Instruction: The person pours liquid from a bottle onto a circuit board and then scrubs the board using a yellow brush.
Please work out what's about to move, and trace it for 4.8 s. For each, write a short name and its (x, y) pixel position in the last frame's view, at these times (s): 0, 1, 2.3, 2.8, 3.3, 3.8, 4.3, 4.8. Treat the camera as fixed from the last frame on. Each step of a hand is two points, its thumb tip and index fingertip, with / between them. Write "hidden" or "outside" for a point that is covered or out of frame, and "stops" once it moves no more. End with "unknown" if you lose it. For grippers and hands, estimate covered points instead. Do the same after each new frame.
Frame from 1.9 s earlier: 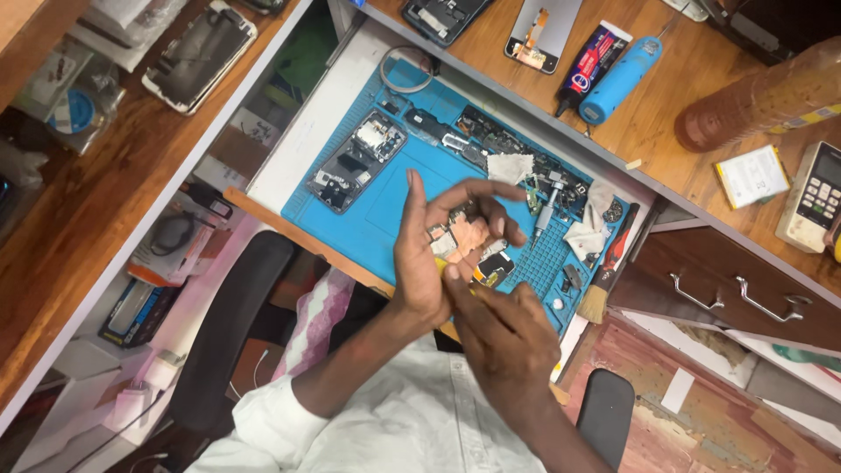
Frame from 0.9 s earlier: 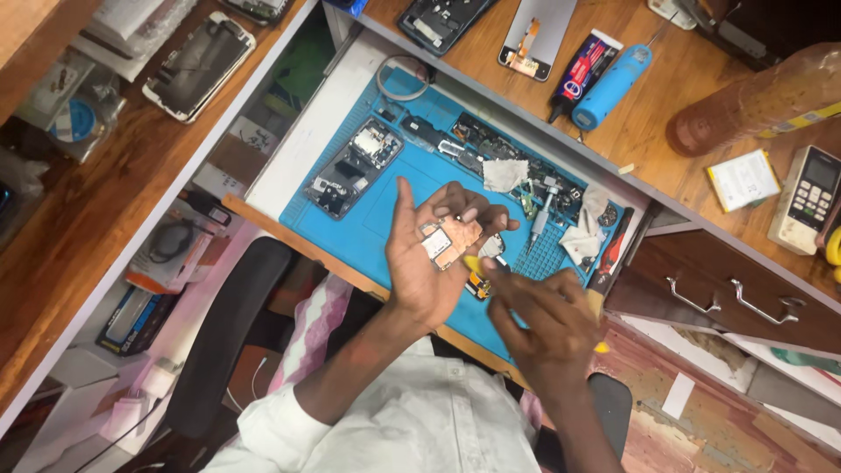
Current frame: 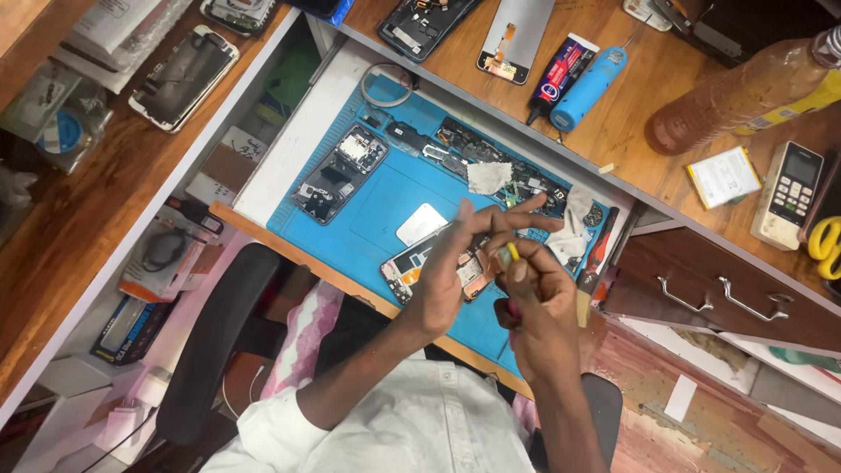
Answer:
copper-shielded circuit board: (472, 269) (520, 263) hidden hidden hidden hidden hidden hidden
yellow brush with pink handle: (514, 279) (545, 299) (509, 272) (515, 293) (523, 319) (532, 351) (552, 372) (541, 351)
smartphone with purple screen: hidden hidden (475, 311) (510, 314) (526, 280) (563, 273) (567, 282) (556, 269)
left hand: (452, 210)/(517, 261) (115, 208)/(85, 185) (501, 405)/(463, 271) (526, 385)/(498, 275) (556, 331)/(498, 230) (552, 386)/(524, 233) (467, 331)/(524, 236) (479, 293)/(509, 242)
right hand: (515, 258)/(502, 249) (530, 260)/(529, 258) (493, 276)/(491, 273) (511, 298)/(509, 283) (475, 366)/(522, 299) (508, 333)/(551, 305) (506, 346)/(553, 299) (480, 338)/(526, 291)

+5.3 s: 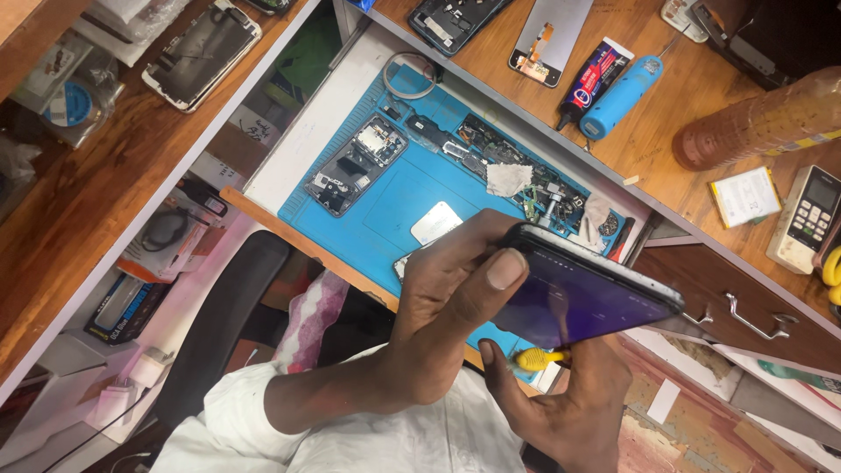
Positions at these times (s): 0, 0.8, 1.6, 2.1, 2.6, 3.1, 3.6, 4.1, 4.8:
yellow brush with pink handle: (555, 356) (530, 348) (533, 348) (545, 351) (541, 351) (549, 355) (569, 366) (589, 376) (592, 376)
smartphone with purple screen: (585, 289) (579, 291) (585, 288) (580, 293) (572, 300) (591, 307) (592, 291) (623, 278) (625, 288)
left hand: (505, 267)/(541, 263) (590, 358)/(567, 263) (589, 356)/(555, 239) (590, 369)/(546, 240) (584, 374)/(548, 258) (590, 383)/(587, 233) (494, 341)/(555, 220) (533, 371)/(541, 239) (522, 367)/(520, 232)
right hand: (485, 346)/(539, 298) (517, 358)/(539, 347) (515, 356)/(534, 352) (520, 361)/(536, 348) (519, 369)/(542, 344) (513, 362)/(546, 318) (502, 350)/(542, 318) (520, 354)/(573, 311) (518, 345)/(571, 317)

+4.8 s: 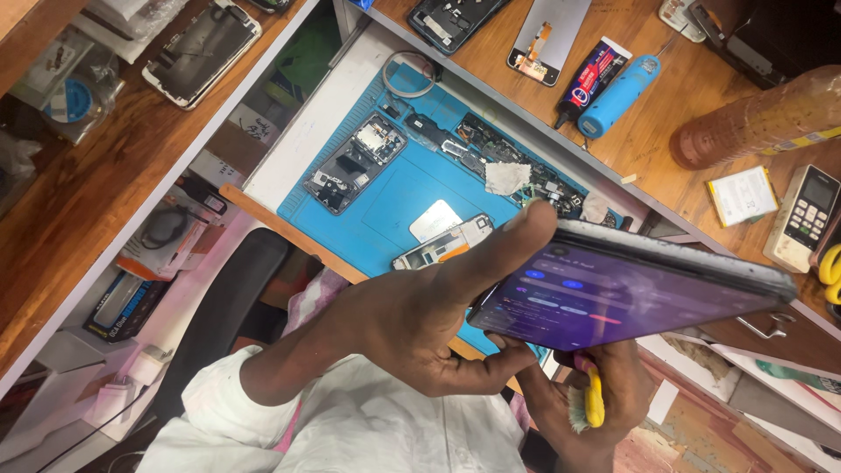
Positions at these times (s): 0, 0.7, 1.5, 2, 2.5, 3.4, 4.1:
smartphone with purple screen: (624, 288) (621, 281) (628, 288) (631, 292) (630, 295) (631, 302) (625, 306)
left hand: (521, 366)/(520, 230) (511, 357)/(504, 209) (522, 362)/(517, 226) (522, 361)/(525, 227) (525, 350)/(525, 229) (519, 339)/(535, 235) (532, 366)/(504, 209)

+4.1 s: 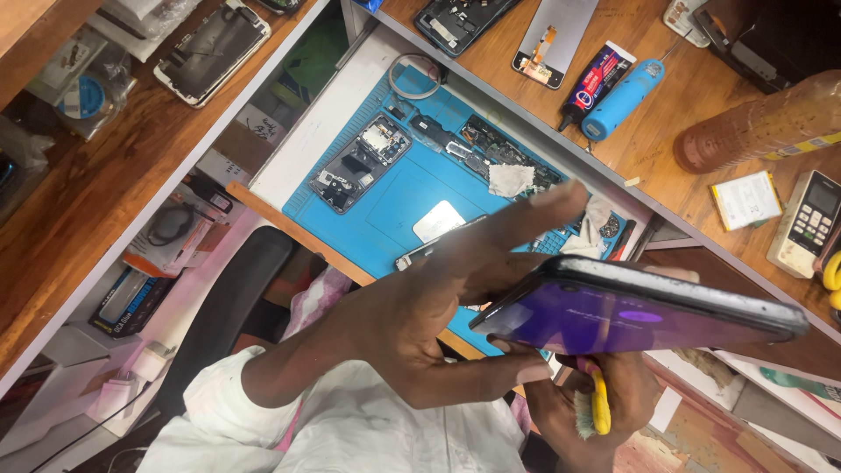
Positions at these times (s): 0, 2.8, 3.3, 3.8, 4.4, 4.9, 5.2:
copper-shielded circuit board: hidden (505, 263) (509, 247) (480, 239) (485, 239) (479, 243) (478, 242)
yellow brush with pink handle: (597, 378) (546, 311) (550, 302) (520, 273) (459, 266) (491, 267) (493, 262)
right hand: (520, 345)/(571, 328) (525, 273)/(528, 265) (535, 259)/(532, 250) (511, 283)/(530, 238) (493, 310)/(484, 265) (501, 309)/(497, 279) (499, 306)/(496, 270)

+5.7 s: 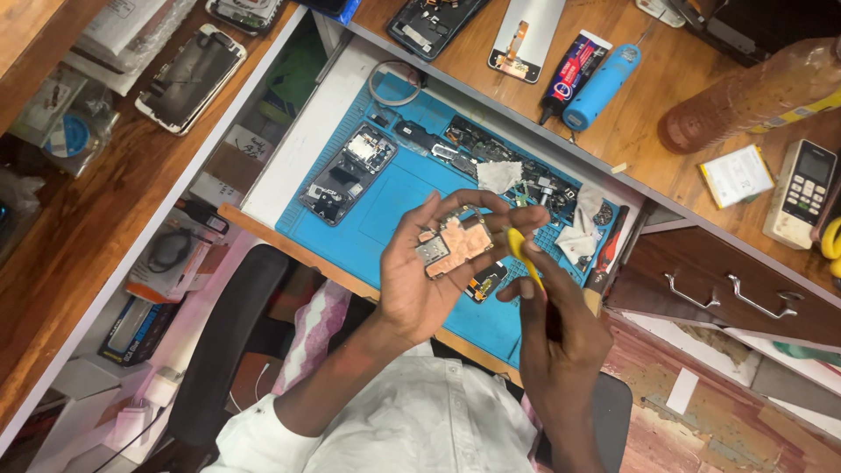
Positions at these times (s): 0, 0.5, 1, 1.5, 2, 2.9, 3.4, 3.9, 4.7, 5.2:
yellow brush with pink handle: (534, 273) (535, 269) (509, 258) (440, 257) (473, 247) (466, 274) (608, 300) (544, 277) (467, 250) (435, 273)
left hand: (428, 193)/(497, 212) (419, 187)/(457, 234) (420, 185)/(497, 211) (399, 182)/(505, 225) (404, 177)/(474, 222) (407, 179)/(475, 228) (403, 171)/(474, 222) (429, 181)/(480, 219) (427, 182)/(479, 223) (403, 173)/(456, 224)
right hand: (526, 286)/(534, 247) (525, 291)/(530, 254) (522, 283)/(522, 246) (471, 306)/(462, 272) (484, 291)/(475, 252) (481, 296)/(481, 268) (575, 282)/(571, 295) (507, 278)/(528, 233) (479, 293)/(476, 252) (465, 306)/(461, 280)

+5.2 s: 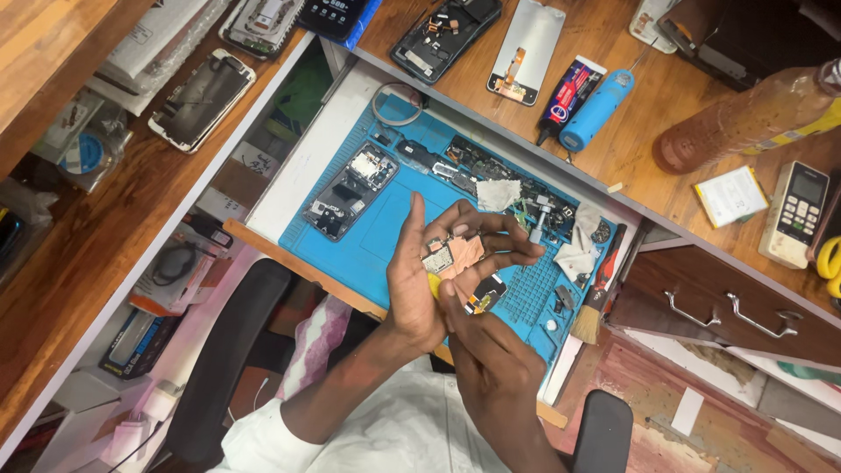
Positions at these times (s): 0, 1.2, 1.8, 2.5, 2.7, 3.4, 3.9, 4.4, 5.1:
copper-shielded circuit board: (453, 254) (462, 246) (462, 252) (466, 255) (470, 261) (460, 256) (454, 255) (452, 255) (460, 263)
yellow brush with pink handle: (438, 290) (468, 301) (471, 304) (488, 309) (466, 305) (488, 298) (454, 304) (484, 277) (477, 282)
left hand: (408, 194)/(458, 243) (426, 184)/(483, 222) (430, 197)/(472, 231) (435, 194)/(464, 241) (444, 212)/(491, 247) (428, 195)/(453, 245) (419, 197)/(477, 234) (417, 197)/(465, 247) (425, 201)/(481, 251)
right hand: (468, 323)/(463, 297) (476, 328)/(476, 293) (473, 328)/(467, 297) (491, 331)/(499, 302) (474, 328)/(478, 300) (490, 320)/(494, 292) (477, 321)/(472, 309) (495, 303)/(491, 278) (492, 304)/(491, 287)

